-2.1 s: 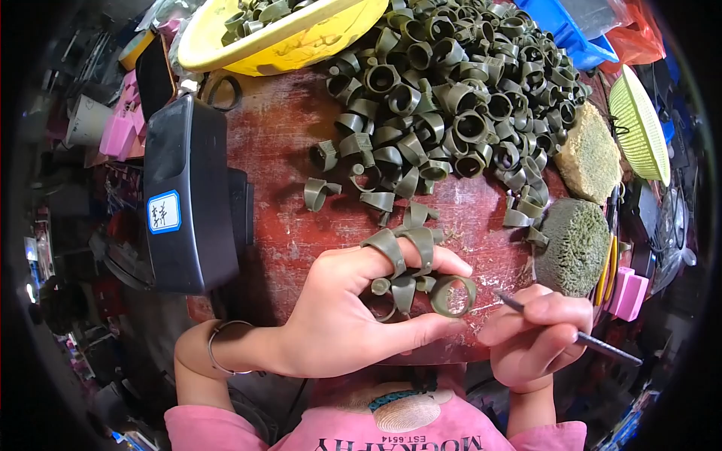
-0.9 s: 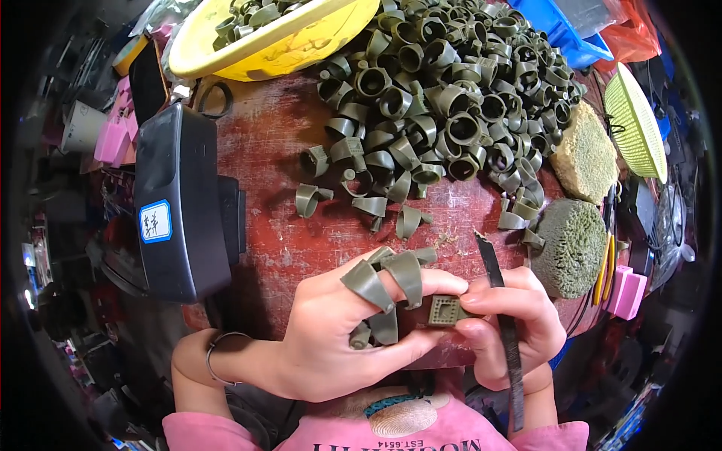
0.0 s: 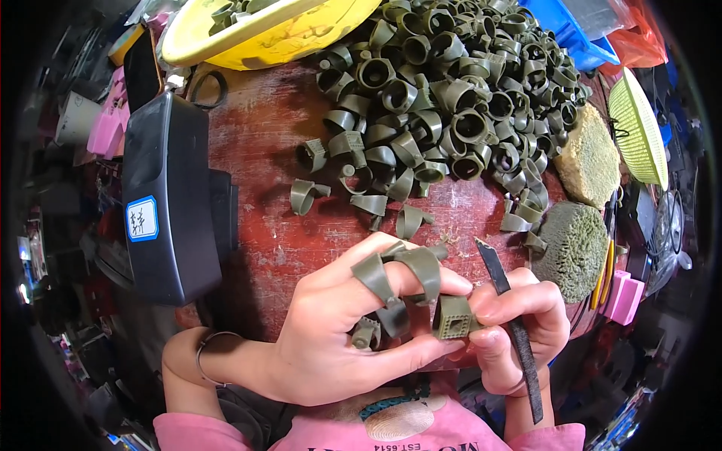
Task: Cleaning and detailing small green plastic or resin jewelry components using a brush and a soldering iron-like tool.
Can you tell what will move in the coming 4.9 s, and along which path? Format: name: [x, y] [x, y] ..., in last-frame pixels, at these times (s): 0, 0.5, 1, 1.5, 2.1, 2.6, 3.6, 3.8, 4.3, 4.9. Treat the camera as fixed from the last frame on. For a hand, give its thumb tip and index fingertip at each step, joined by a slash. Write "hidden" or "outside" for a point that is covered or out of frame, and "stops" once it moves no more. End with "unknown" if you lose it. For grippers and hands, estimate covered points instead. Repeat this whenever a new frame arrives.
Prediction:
flat metal scraping blade: [518, 329] [522, 300] [432, 280] [507, 331] [544, 347] [554, 347] [561, 346] [570, 343] [564, 363] [560, 358]
bunch of green wax rings: [390, 293] [378, 279] [329, 244] [365, 248] [347, 258] [362, 258] [367, 264] [365, 265] [366, 273] [391, 300]
green wax signet ring: [453, 318] [408, 292] hidden hidden hidden hidden hidden hidden hidden hidden
green wax signet ring: [412, 221] [412, 221] [402, 230] [438, 266] [428, 279] [436, 279] [442, 290] [440, 287] [442, 301] [449, 326]
left hand: [433, 346]/[448, 285] [393, 294]/[434, 252] [354, 215]/[368, 232] [433, 302]/[434, 225] [422, 317]/[439, 243] [426, 320]/[432, 254] [433, 325]/[439, 264] [435, 324]/[438, 260] [434, 340]/[456, 267] [444, 375]/[471, 307]
right hand: [461, 338]/[485, 309] [482, 250]/[487, 225] [413, 247]/[417, 210] [449, 298]/[455, 258] [462, 357]/[461, 311] [499, 342]/[500, 307] [496, 358]/[487, 315] [513, 356]/[512, 304] [513, 372]/[515, 328] [497, 395]/[488, 346]

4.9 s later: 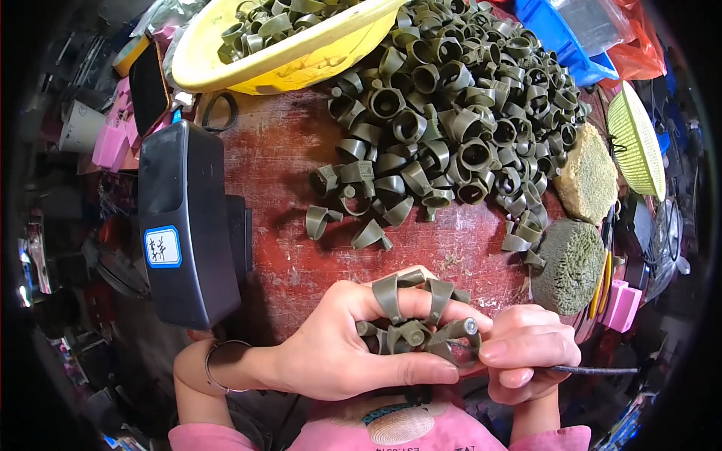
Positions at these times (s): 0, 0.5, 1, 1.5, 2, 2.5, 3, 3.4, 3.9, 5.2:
flat metal scraping blade: [555, 368] [512, 343] [516, 339] [512, 339] [482, 280] [511, 312] [523, 348] [551, 361] [567, 347] [538, 379]
bunch of green wax rings: [404, 318] [400, 305] [387, 305] [385, 301] [389, 285] [358, 268] [377, 290] [377, 285] [380, 283] [395, 293]
green wax signet ring: [457, 342] [449, 326] [453, 330] [449, 324] [442, 296] hidden hidden hidden hidden hidden
green wax signet ring: [435, 201] [435, 201] [435, 201] [435, 201] [435, 201] [471, 253] [459, 315] [459, 318] [455, 313] [461, 318]
left hand: [452, 384]/[476, 323] [441, 344]/[456, 291] [439, 347]/[458, 293] [440, 345]/[454, 288] [422, 315]/[447, 267] [407, 280]/[422, 236] [438, 338]/[442, 273] [428, 330]/[440, 266] [424, 319]/[445, 266] [446, 316]/[447, 294]
right hand: [500, 400]/[491, 358] [454, 344]/[477, 303] [453, 344]/[473, 306] [456, 337]/[471, 303] [455, 229]/[461, 191] [446, 271]/[478, 265] [466, 326]/[481, 295] [467, 363]/[478, 331] [501, 346]/[505, 316] [463, 355]/[481, 330]

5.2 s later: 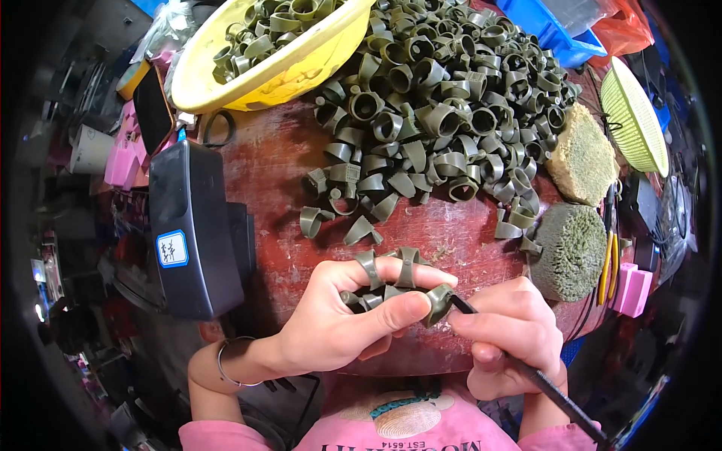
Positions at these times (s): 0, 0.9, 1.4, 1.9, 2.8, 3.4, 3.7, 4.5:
flat metal scraping blade: [528, 368] [545, 347] [512, 386] [495, 332] [515, 330] [523, 371] [522, 370] [513, 374]
bunch of green wax rings: [381, 283] [373, 283] [377, 292] [368, 298] [366, 293] [352, 292] [349, 292] [354, 295]
green wax signet ring: [438, 303] [434, 307] [435, 319] [431, 318] [437, 315] [428, 312] stops
left hand: [427, 303]/[438, 284] [430, 331]/[433, 272] [429, 351]/[432, 298] [427, 340]/[437, 288] [425, 334]/[432, 283] [421, 335]/[413, 284] [416, 336]/[412, 286] [418, 336]/[413, 293]
right hand: [450, 343]/[463, 317] [464, 353]/[476, 317] [457, 363]/[465, 333] [437, 331]/[455, 297] [462, 329]/[478, 294] [507, 381]/[496, 344] [512, 388]/[492, 346] [492, 395]/[478, 343]

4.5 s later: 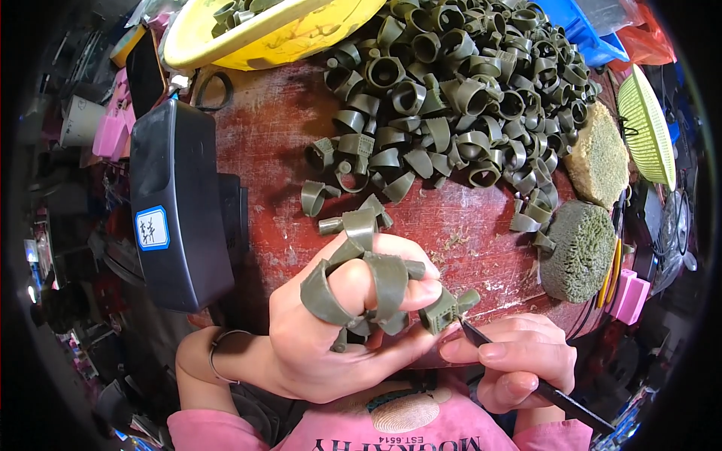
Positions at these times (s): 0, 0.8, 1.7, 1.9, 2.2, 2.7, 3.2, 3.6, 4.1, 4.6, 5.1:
bunch of green wax rings: [361, 286] [364, 288] [372, 295] [375, 291] [374, 294] [376, 296] [384, 302] [380, 297] stops
green wax signet ring: [442, 310] [442, 308] [447, 319] [447, 313] [447, 315] [448, 315] [453, 326] [451, 322] [447, 319] [449, 320] [453, 316]
left hand: [427, 332]/[432, 288] [428, 329]/[443, 290] [431, 337]/[446, 295] [432, 331]/[447, 290] [433, 335]/[448, 295] [429, 335]/[446, 294] [436, 345]/[447, 303] [431, 341]/[445, 299] [434, 339]/[451, 300] [434, 338]/[450, 298] [434, 335]/[445, 296]
right hand: [513, 403]/[498, 345] [499, 395]/[490, 345] [520, 395]/[505, 353] [517, 389]/[500, 348] [511, 384]/[501, 345] [505, 383]/[498, 346] [524, 388]/[513, 346] [530, 391]/[509, 357] [520, 384]/[496, 346] [521, 383]/[496, 341] [535, 387]/[511, 351]

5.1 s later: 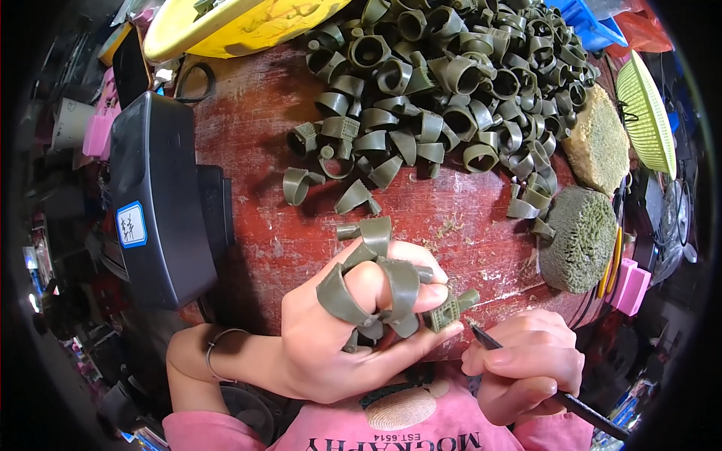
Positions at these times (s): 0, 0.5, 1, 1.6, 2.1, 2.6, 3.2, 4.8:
flat metal scraping blade: [547, 387] [543, 389] [551, 383] [546, 386] [564, 374] [563, 382] [558, 370] [611, 238]
bunch of green wax rings: [370, 289] [366, 289] [369, 289] [373, 288] [373, 287] [370, 303] [352, 304] [361, 305]
green wax signet ring: [446, 310] [443, 310] [446, 312] [450, 311] [449, 310] [455, 330] [449, 336] [446, 331]
left hand: [426, 329]/[436, 290] [426, 331]/[441, 291] [431, 332]/[439, 288] [428, 330]/[437, 290] [436, 340]/[439, 286] [441, 367]/[444, 304] [432, 356]/[444, 326] [432, 337]/[445, 325]
right hand: [532, 391]/[507, 351] [526, 392]/[495, 348] [543, 388]/[514, 347] [519, 386]/[498, 345] [563, 384]/[539, 340] [569, 396]/[541, 356] [556, 377]/[524, 336] [619, 203]/[629, 185]

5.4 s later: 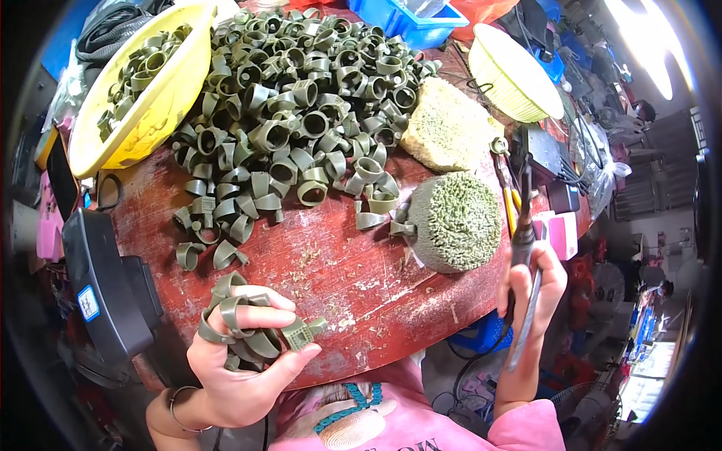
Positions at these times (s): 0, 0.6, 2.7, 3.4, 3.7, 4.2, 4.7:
flat metal scraping blade: [527, 316] [489, 328] [426, 373] [428, 373] [427, 372] stops
bunch of green wax rings: [243, 322] [255, 321] [281, 307] stops
green wax signet ring: [299, 333] [309, 325] [327, 307] [327, 307] [328, 307] [329, 307] [328, 313]
black soldering iron: [522, 237] [482, 282] [404, 347] [409, 349] [406, 348] stops
left hand: [314, 353]/[287, 319] [315, 345]/[292, 309] [325, 328]/[310, 292] [325, 327]/[310, 290] unknown
right hand: [509, 261]/[515, 255] [464, 301]/[490, 304] [381, 377]/[405, 347] [384, 378]/[408, 347] [385, 377]/[406, 347] [377, 380]/[402, 347] [376, 381]/[402, 347]

